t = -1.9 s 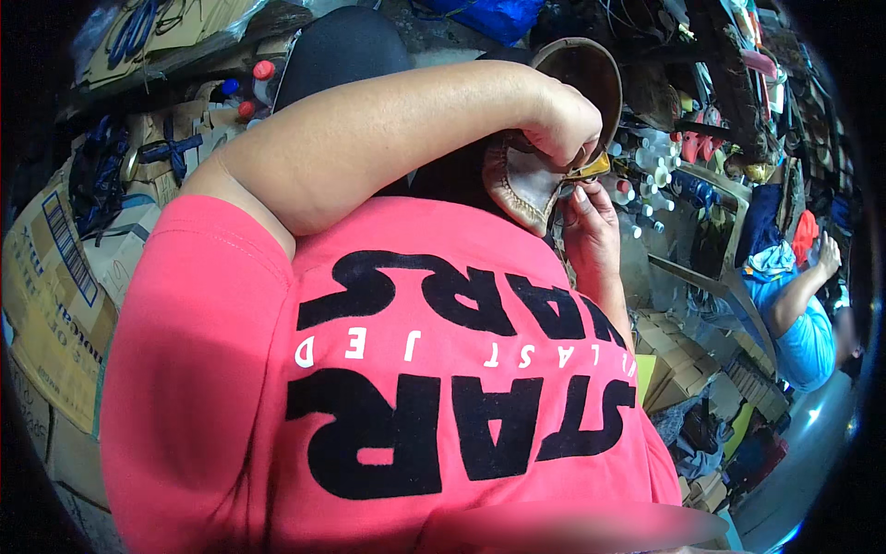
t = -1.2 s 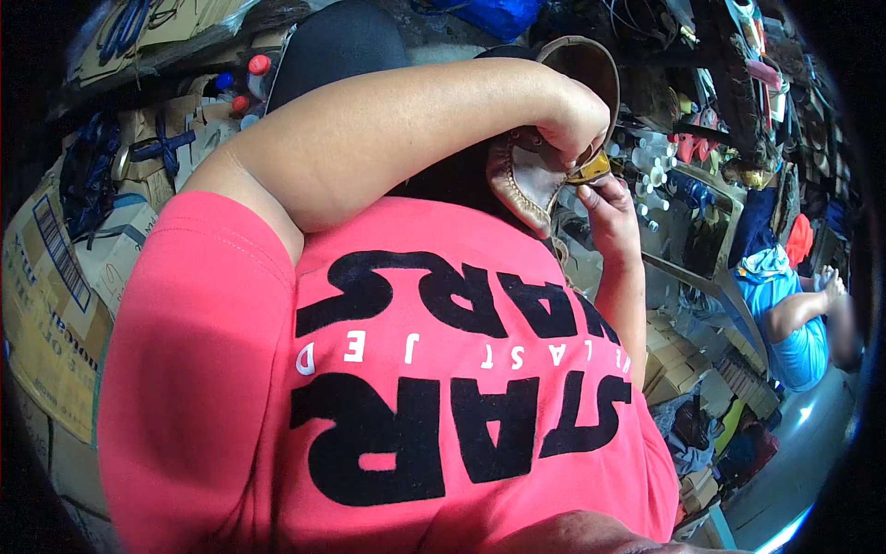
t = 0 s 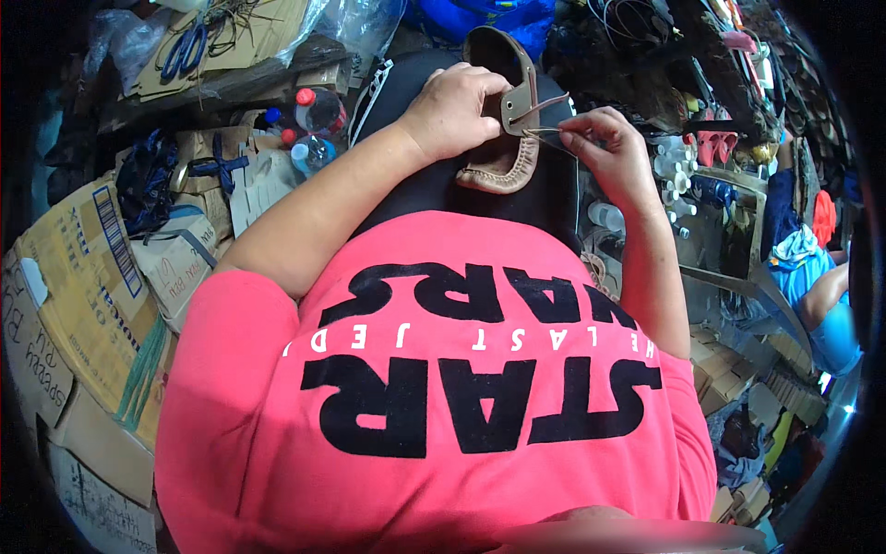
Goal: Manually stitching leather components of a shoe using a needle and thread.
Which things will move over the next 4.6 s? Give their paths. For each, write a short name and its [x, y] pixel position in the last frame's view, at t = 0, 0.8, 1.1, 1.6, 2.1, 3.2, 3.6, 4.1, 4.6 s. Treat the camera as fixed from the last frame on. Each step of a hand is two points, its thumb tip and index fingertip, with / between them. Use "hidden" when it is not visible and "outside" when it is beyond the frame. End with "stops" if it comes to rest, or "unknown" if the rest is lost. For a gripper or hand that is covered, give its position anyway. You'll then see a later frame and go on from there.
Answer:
needle with tan thread: [544, 130] [527, 128] [513, 118] [481, 95] [267, 102] [382, 91] [524, 128] [526, 126] [591, 169]
left hand: [494, 120]/[504, 97] [508, 128]/[514, 113] [496, 131]/[499, 126] [453, 82]/[456, 84] [98, 117]/[90, 132] [503, 130]/[510, 122] [524, 114]/[514, 94] [517, 125]/[502, 102] [514, 126]/[497, 110]
right hand: [564, 140]/[562, 128] [536, 139]/[543, 127] [513, 144]/[518, 84] [515, 145]/[511, 87] [523, 148]/[511, 89] [550, 125]/[539, 92] [537, 135]/[538, 124] [558, 114]/[551, 117] [650, 243]/[656, 241]

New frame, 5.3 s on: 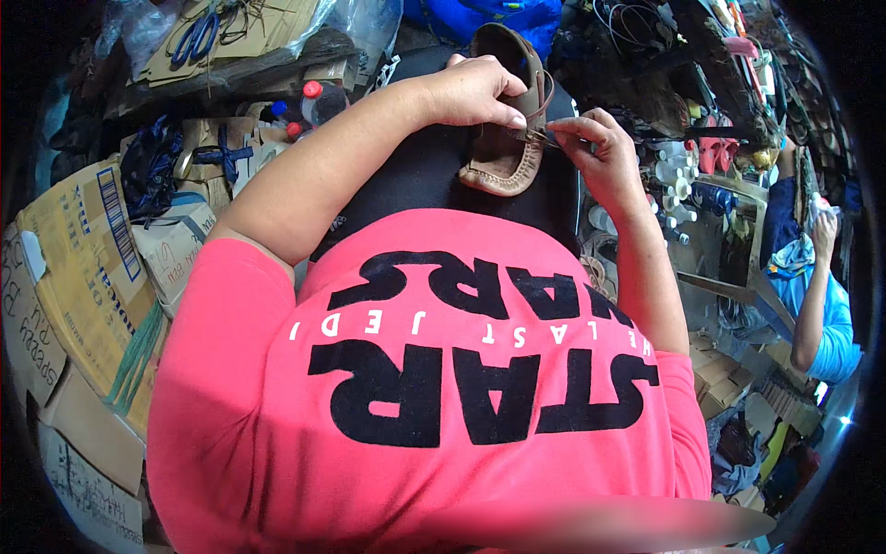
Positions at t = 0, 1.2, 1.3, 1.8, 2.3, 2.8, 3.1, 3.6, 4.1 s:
brown leather moccasin shoe: [512, 122] [531, 131] [532, 131] [529, 130] [513, 123] [511, 119] [510, 122] [503, 121] [498, 117]
needle with tan thread: [544, 130] [572, 156] [574, 157] [574, 158] [548, 143] [524, 139] [494, 123] [426, 95] hidden
left hand: [518, 125]/[514, 105] [549, 141]/[563, 132] [551, 141]/[565, 133] [551, 138]/[566, 132] [524, 131]/[537, 126] [508, 139]/[511, 125] [495, 134]/[502, 127] [382, 90]/[386, 85] unknown
right hand: [563, 138]/[555, 126] [577, 155]/[576, 150] [579, 154]/[576, 151] [578, 151]/[571, 146] [561, 148]/[568, 146] [538, 139]/[548, 134] [515, 153]/[520, 92] [509, 156]/[505, 95] [507, 152]/[500, 88]

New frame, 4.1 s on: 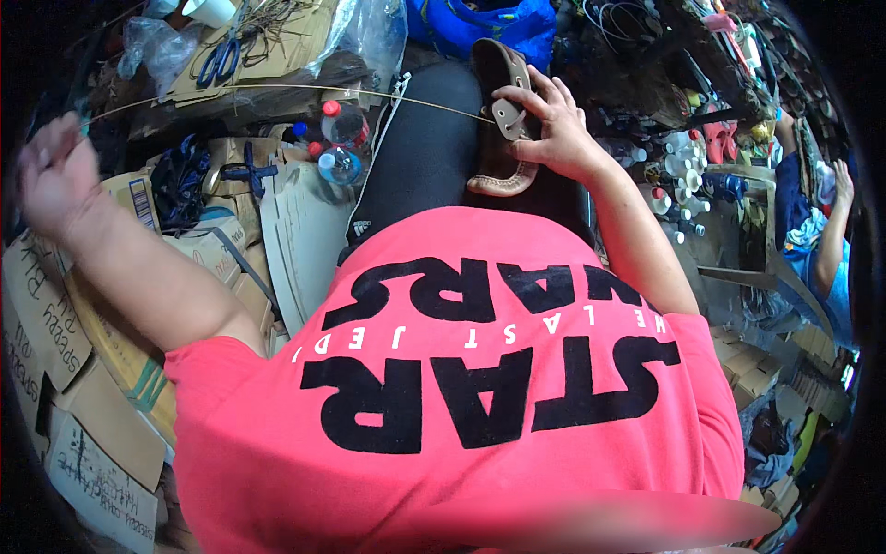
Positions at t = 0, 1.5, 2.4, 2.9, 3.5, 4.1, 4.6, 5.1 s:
brown leather moccasin shoe: [505, 122] [511, 126] [515, 124] [515, 128] [506, 126] [510, 144] stops
needle with tan thread: hidden [541, 137] [536, 139] [417, 103] [389, 77] [575, 129] [545, 177] [579, 143]
right hand: [518, 154]/[504, 94] [564, 150]/[554, 136] [549, 148]/[545, 135] [529, 153]/[533, 98] [538, 146]/[532, 98] [642, 103]/[632, 90] [564, 220]/[548, 199] [621, 162]/[617, 151]

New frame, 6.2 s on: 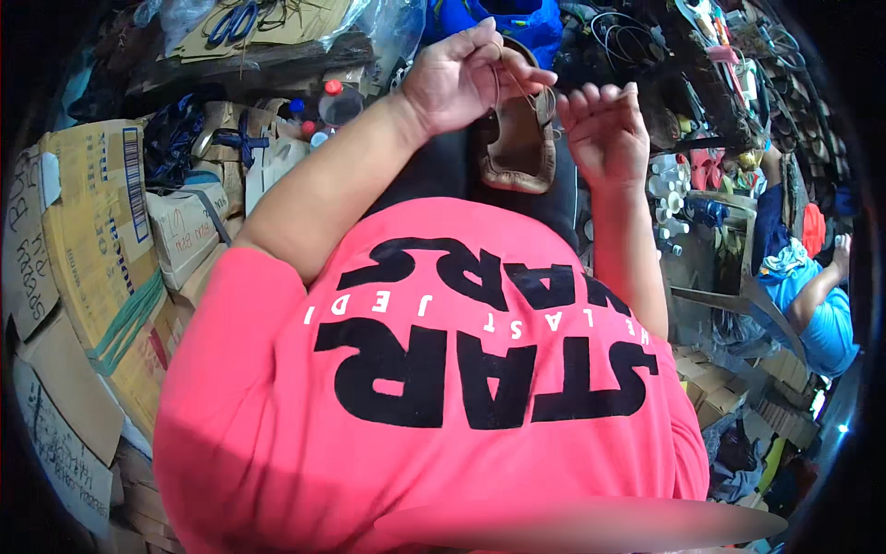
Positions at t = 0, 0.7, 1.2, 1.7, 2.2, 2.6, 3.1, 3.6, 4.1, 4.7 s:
brown leather moccasin shoe: [519, 122] [519, 122] [519, 122] [519, 122] [519, 122] [519, 122] [519, 122] [516, 130] [451, 79] [473, 89]
needle with tan thread: [512, 80] [495, 92] [584, 139] [582, 165] [460, 126] [486, 101] [575, 244] [396, 107] [394, 97] [391, 84]
left hand: [490, 22]/[478, 64] [426, 38]/[416, 66] [568, 85]/[568, 71] [563, 178]/[599, 166] [359, 90]/[299, 86] [358, 3]/[325, 20] [534, 207]/[557, 173] [256, 94]/[250, 111] [485, 106]/[484, 75] [247, 28]/[229, 27]
right hand: [634, 88]/[615, 103] [643, 187]/[625, 189] [579, 192]/[552, 186] [592, 188]/[555, 200] [569, 211]/[561, 202] [595, 224]/[590, 244] [587, 288]/[574, 264] [548, 132]/[557, 132] [516, 70]/[517, 82] [529, 107]/[537, 106]

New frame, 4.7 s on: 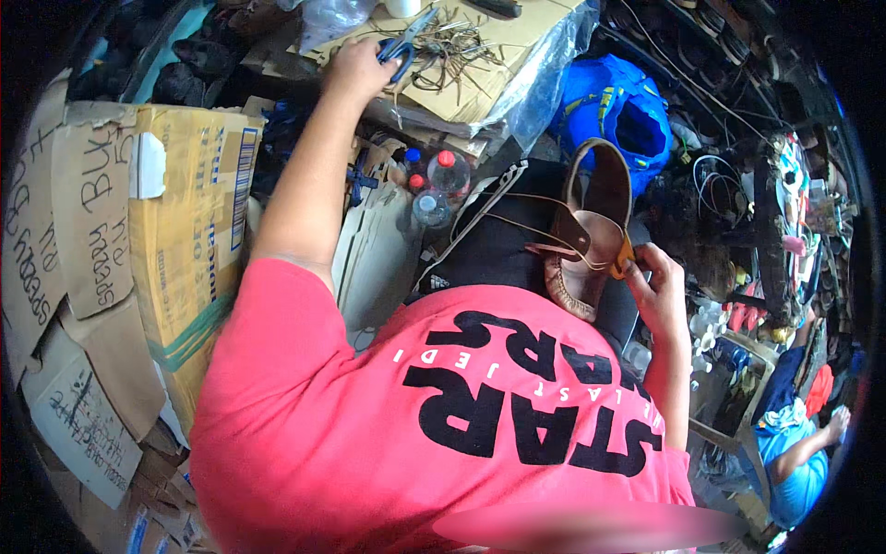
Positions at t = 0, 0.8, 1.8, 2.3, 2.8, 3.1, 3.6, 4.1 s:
brown leather moccasin shoe: [588, 233] [612, 322] [610, 286] [611, 283] [608, 278] [607, 276] [606, 270] [602, 251]
needle with tan thread: [533, 224] [533, 224] [556, 209] [600, 284] [540, 224] [538, 225] [536, 224] [527, 213]
blue-handled scissors: [401, 48] [702, 287] [651, 253] [662, 316] [620, 348] [616, 338] [689, 313] [519, 47]
left hand: [393, 63]/[373, 51] [654, 274]/[660, 256] [593, 290]/[575, 274] [590, 287]/[606, 265] [591, 294]/[591, 287] [587, 297]/[588, 291] [587, 306]/[590, 298] [586, 291]/[586, 282]
right hand: [626, 263]/[631, 262] [660, 291]/[666, 249] [619, 264]/[641, 256] [640, 333]/[641, 318] [613, 373]/[609, 364] [606, 354]/[609, 356] [671, 351]/[671, 311] [527, 58]/[543, 62]

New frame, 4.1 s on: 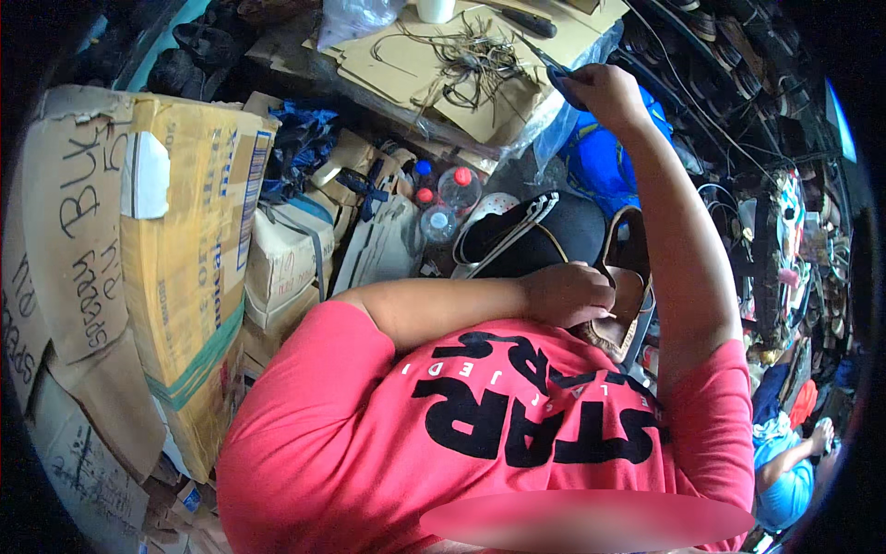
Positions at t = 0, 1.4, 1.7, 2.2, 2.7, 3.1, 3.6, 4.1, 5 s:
brown leather moccasin shoe: [620, 284] [637, 304] stops
needle with tan thread: [551, 242] [700, 324] [694, 329] [694, 282] [687, 288] [689, 293] [671, 317] [680, 310] [707, 270]
blue-handled scissors: [556, 72] [530, 53] stops
left hand: [600, 320]/[600, 310] [674, 307]/[687, 294] [665, 310]/[677, 303] [670, 251]/[663, 248] [668, 269]/[666, 269] [664, 279]/[671, 272] [653, 297]/[661, 295] [654, 295]/[665, 289] [648, 98]/[646, 105]
right hand: [560, 82]/[572, 87] [684, 317]/[681, 293] [676, 318]/[678, 297] [685, 303]/[672, 286] [667, 285]/[667, 274] [675, 288]/[666, 274] [660, 304]/[652, 298] [667, 301]/[656, 294] [701, 341]/[694, 342]

